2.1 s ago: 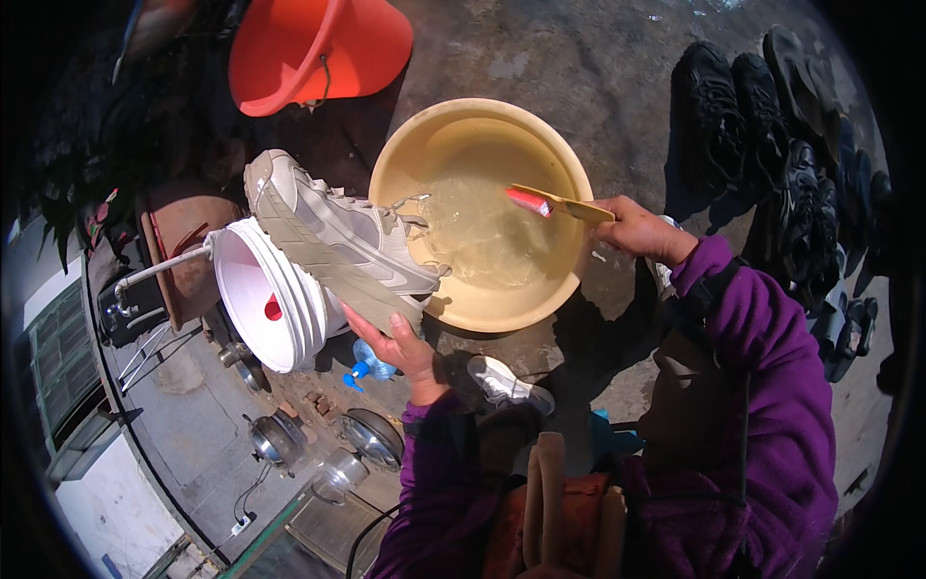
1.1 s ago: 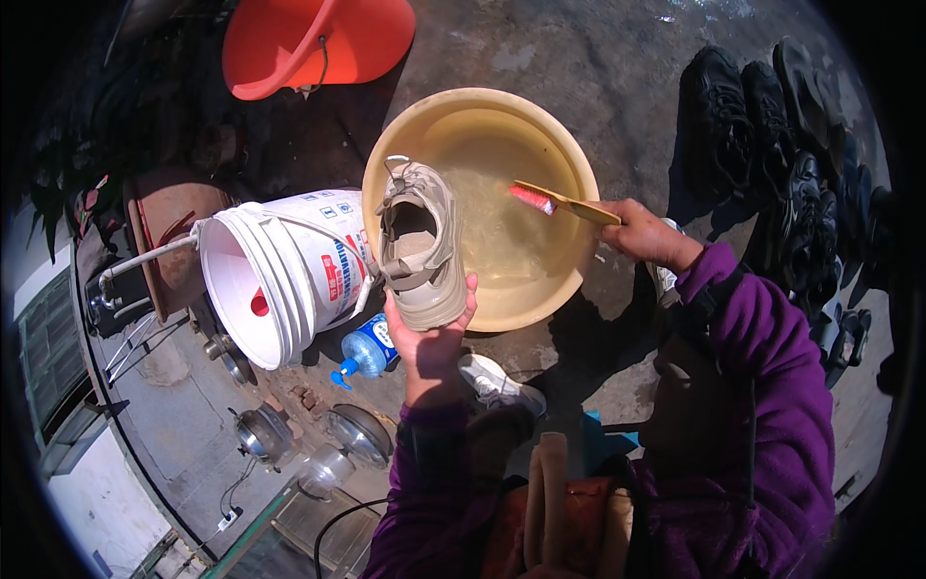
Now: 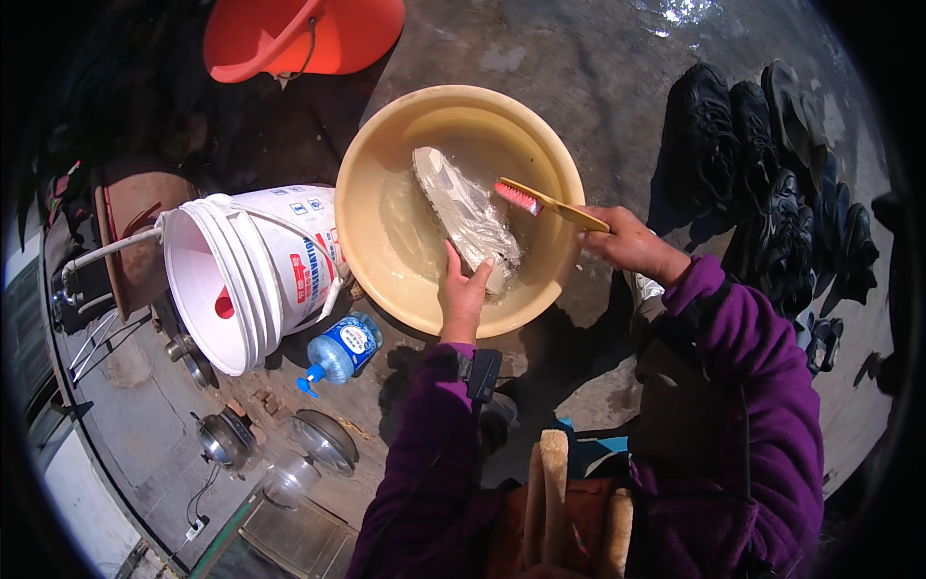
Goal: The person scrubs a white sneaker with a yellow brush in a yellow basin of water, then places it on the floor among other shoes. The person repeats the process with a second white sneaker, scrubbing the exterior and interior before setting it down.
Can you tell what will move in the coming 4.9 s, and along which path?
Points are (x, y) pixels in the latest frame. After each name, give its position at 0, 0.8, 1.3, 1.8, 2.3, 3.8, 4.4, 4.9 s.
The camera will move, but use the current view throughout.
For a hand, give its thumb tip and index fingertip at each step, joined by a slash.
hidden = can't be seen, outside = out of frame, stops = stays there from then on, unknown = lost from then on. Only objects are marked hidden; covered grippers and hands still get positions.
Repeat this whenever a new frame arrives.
white sneaker with grey panels: (466, 220) (447, 247) (457, 251) (456, 259) (456, 254) (473, 260) stops
yellow scrub brush with red bristles: (547, 204) (508, 253) (491, 249) (485, 253) (475, 237) hidden hidden hidden
left hand: (485, 257)/(447, 236) (425, 281)/(453, 263) (442, 285)/(465, 269) (439, 289)/(468, 269) (435, 283)/(464, 265) (456, 290)/(476, 276) stops
right hand: (586, 238)/(561, 212) (567, 273)/(536, 250) (526, 265)/(521, 255) (511, 264)/(482, 246) (502, 253)/(490, 245) (522, 267)/(509, 249) (495, 255)/(498, 254) (508, 263)/(501, 250)

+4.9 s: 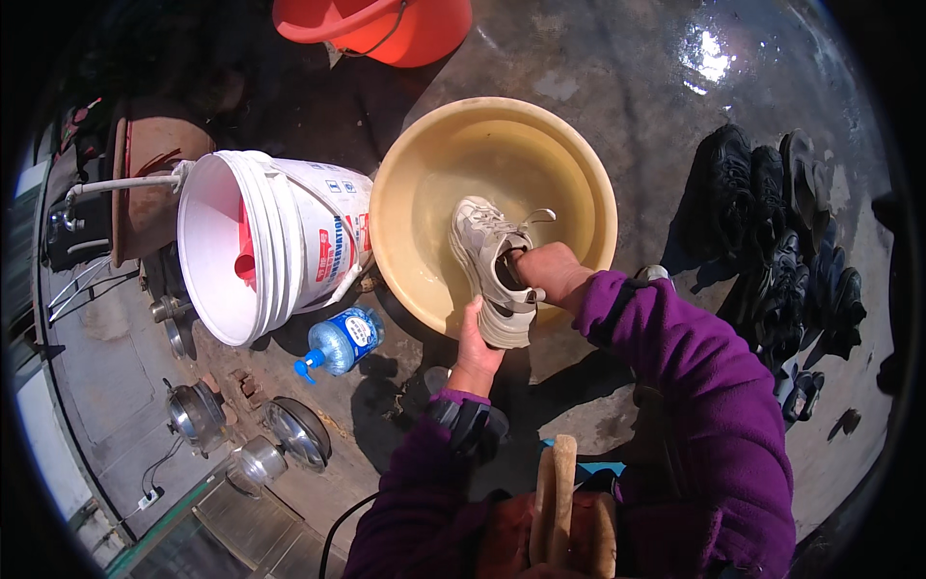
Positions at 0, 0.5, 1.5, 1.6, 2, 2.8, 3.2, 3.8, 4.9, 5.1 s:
white sneaker with grey panels: (492, 269) (498, 270) (490, 229) (492, 230) (433, 210) (446, 276) (450, 277) (451, 275) (445, 255) (437, 251)
yellow scrub brush with red bristles: hidden (554, 289) (587, 241) (579, 249) (546, 224) (511, 272) (511, 246) (504, 233) (530, 232) (544, 172)
left hand: (476, 295)/(497, 285) (475, 296)/(498, 281) (444, 190)/(423, 192) (463, 189)/(449, 194) (416, 242)/(388, 210) (416, 313)/(401, 295) (420, 313)/(403, 295) (425, 311)/(410, 292) (425, 313)/(390, 285) (424, 307)/(385, 277)
right hand: (533, 278)/(527, 265) (598, 311)/(563, 284) (606, 254)/(599, 251) (594, 261)/(588, 256) (562, 244)/(550, 229) (515, 294)/(497, 267) (548, 284)/(537, 263) (536, 261)/(528, 245) (566, 258)/(552, 233) (549, 215)/(551, 192)

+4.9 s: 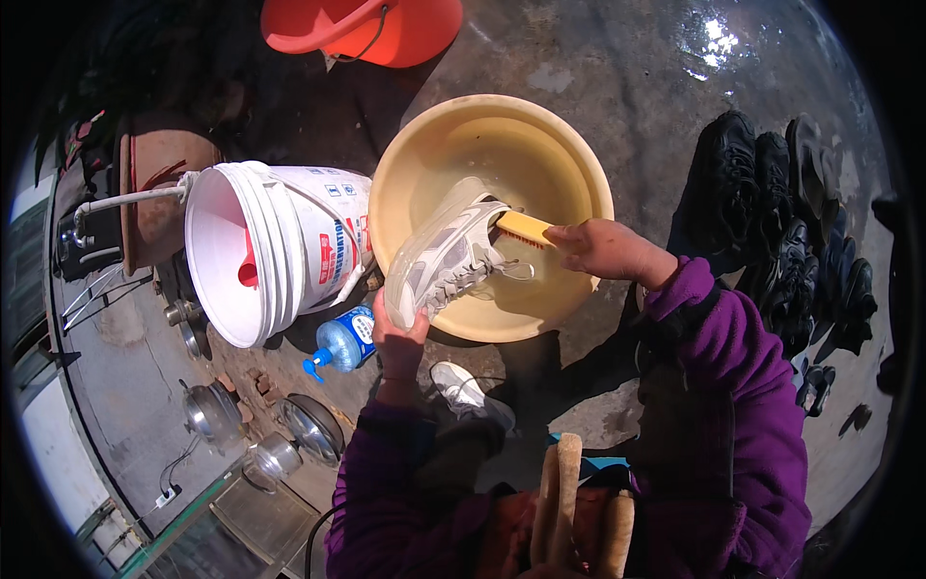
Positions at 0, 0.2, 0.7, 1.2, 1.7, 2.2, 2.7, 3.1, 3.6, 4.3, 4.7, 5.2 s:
white sneaker with grey panels: (444, 253) (436, 250) (442, 251) (450, 252) (440, 237) (427, 239) (424, 240) (418, 230) (437, 240) (475, 282) (488, 267) (511, 226)
yellow scrub brush with red bristles: (527, 229) (540, 166) (441, 243) (462, 239) (516, 184) (445, 215) (521, 199) (460, 202) (508, 194) (479, 236) (524, 176) (538, 162)
left hand: (425, 311)/(391, 285) (426, 305)/(386, 277) (441, 307)/(402, 276) (448, 312)/(411, 278) (393, 281)/(431, 279) (406, 288)/(418, 286) (415, 297)/(366, 247) (419, 269)/(373, 215) (415, 303)/(386, 239) (478, 348)/(450, 298) (491, 288)/(466, 254) (526, 290)/(527, 279)
right hand: (563, 254)/(550, 229) (547, 210)/(549, 187) (468, 290)/(463, 251) (489, 272)/(483, 244) (523, 227)/(528, 199) (470, 254)/(461, 223) (530, 222)/(536, 196) (486, 249)/(482, 213) (512, 225)/(509, 203) (512, 264)/(504, 232) (537, 216)/(541, 186) (546, 206)/(552, 176)

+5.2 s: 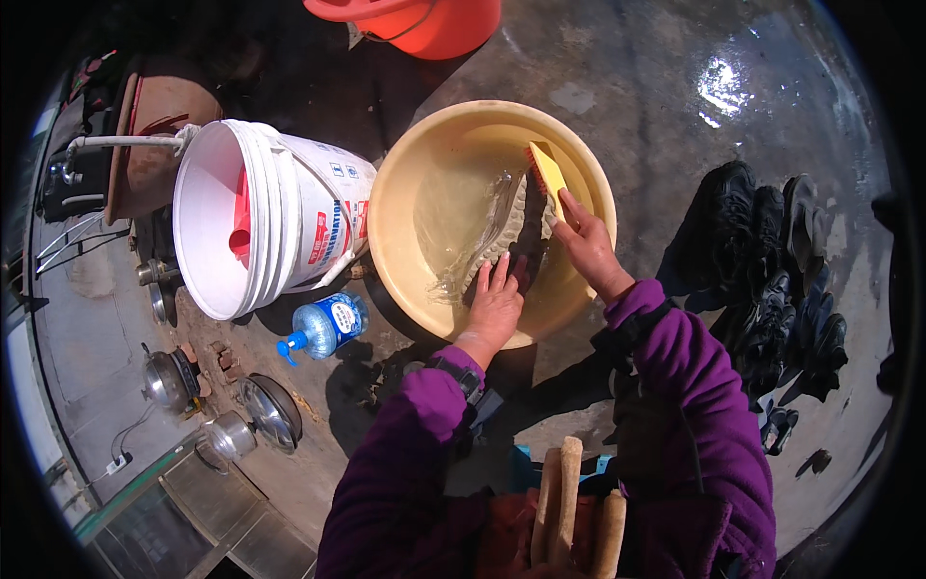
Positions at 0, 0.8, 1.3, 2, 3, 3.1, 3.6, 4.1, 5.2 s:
white sneaker with grey panels: (509, 236) (518, 230) (499, 216) (470, 259) (472, 221) (473, 220) (455, 233) (452, 240) (474, 263)
yellow scrub brush with red bristles: (550, 178) (570, 185) (560, 185) (511, 250) (495, 259) (494, 260) (511, 268) (491, 261) (518, 290)
left hand: (514, 301)/(517, 290) (508, 284)/(482, 243) (459, 263)/(451, 213) (456, 289)/(447, 264) (442, 241)/(448, 248) (446, 246)/(451, 255) (430, 252)/(469, 249) (423, 257)/(460, 249) (448, 274)/(464, 266)
right hand: (551, 222)/(560, 194) (591, 237)/(590, 201) (578, 233)/(578, 199) (533, 271)/(522, 260) (497, 276)/(501, 263) (492, 270)/(496, 271) (510, 247)/(488, 260) (523, 279)/(510, 267) (545, 309)/(527, 301)

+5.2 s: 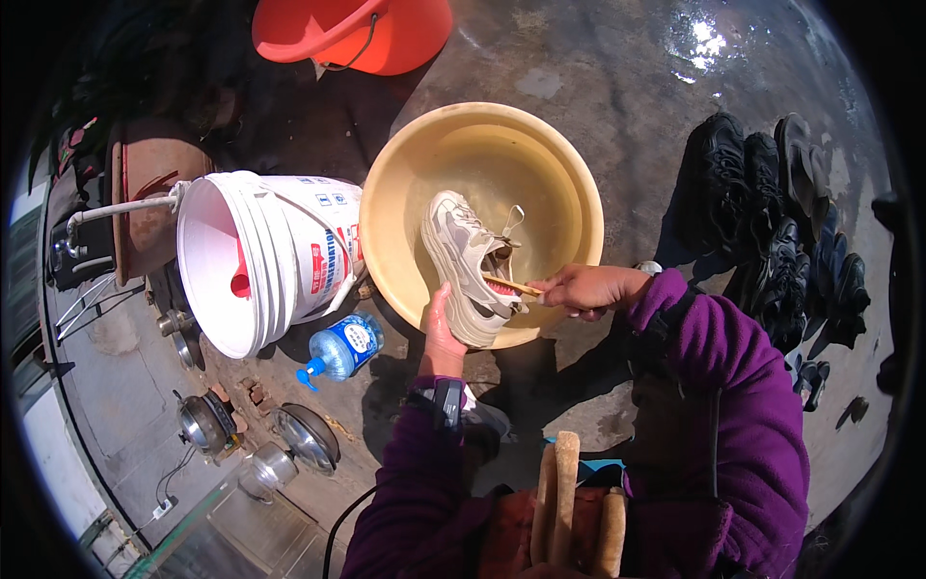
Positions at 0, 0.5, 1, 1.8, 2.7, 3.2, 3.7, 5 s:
white sneaker with grey panels: (470, 266) (341, 193) (255, 269) (330, 397) (328, 403) (271, 472) (310, 572) (312, 554)
yellow scrub brush with red bristles: (514, 287) (549, 280) (555, 301) (433, 309) (409, 351) (384, 362) (404, 370) (533, 363)
left hand: (446, 282)/(462, 270) (365, 279)/(313, 241) (335, 379)/(231, 352) (299, 433)/(353, 378) (298, 426)/(347, 385) (264, 490)/(289, 445) outside/(315, 551) (337, 574)/(325, 546)
right hand: (542, 301)/(526, 295) (604, 347)/(587, 288) (570, 391)/(526, 344) (461, 390)/(442, 351) (434, 418)/(427, 385) (415, 422)/(407, 397) (445, 415)/(437, 382) (566, 402)/(555, 369)

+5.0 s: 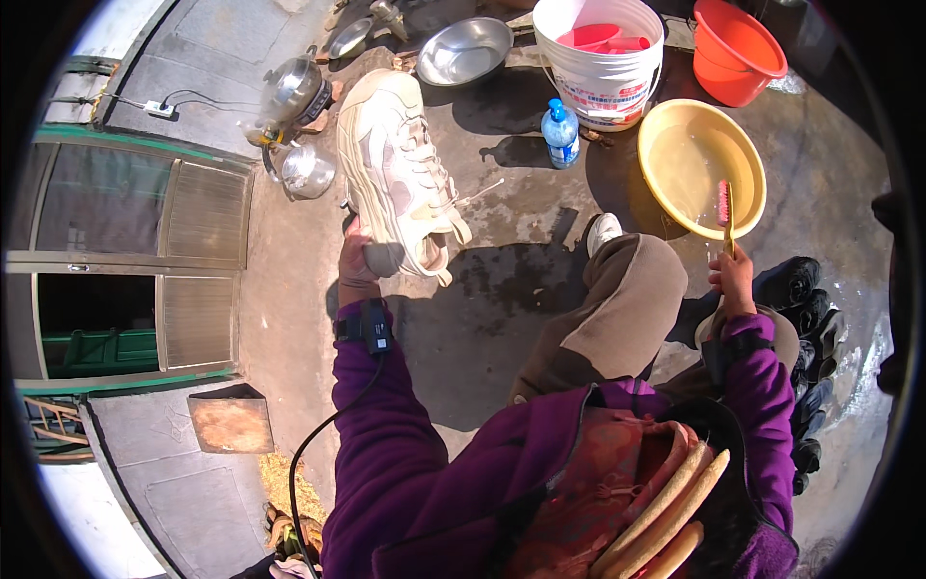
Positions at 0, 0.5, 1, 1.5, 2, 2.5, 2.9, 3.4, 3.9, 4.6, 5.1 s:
white sneaker with grey panels: (396, 174) (445, 163) (580, 123) (704, 113) (754, 158) (774, 457) (603, 551) (591, 578) outside stops
yellow scrub brush with red bristles: (726, 216) (731, 221) (745, 172) (768, 177) (786, 179) (801, 473) (622, 551) outside (633, 558) (642, 532) (632, 555)
left hand: (361, 230)/(386, 199) (434, 206)/(410, 178) (534, 171)/(531, 121) (677, 125)/(669, 85) (722, 141)/(728, 155) (786, 225)/(780, 222) (798, 222)/(788, 211) (811, 253)/(804, 235) (793, 228)/(784, 209) (761, 134)/(757, 122) (726, 110)/(713, 93)
right hand: (722, 253)/(721, 238) (722, 260)/(724, 244) (723, 205)/(716, 199) (740, 193)/(735, 185) (762, 221)/(761, 215) (763, 488)/(759, 486) (593, 571)/(593, 567) outside (607, 569)/(607, 564) (627, 537)/(627, 536) (624, 552)/(625, 553)

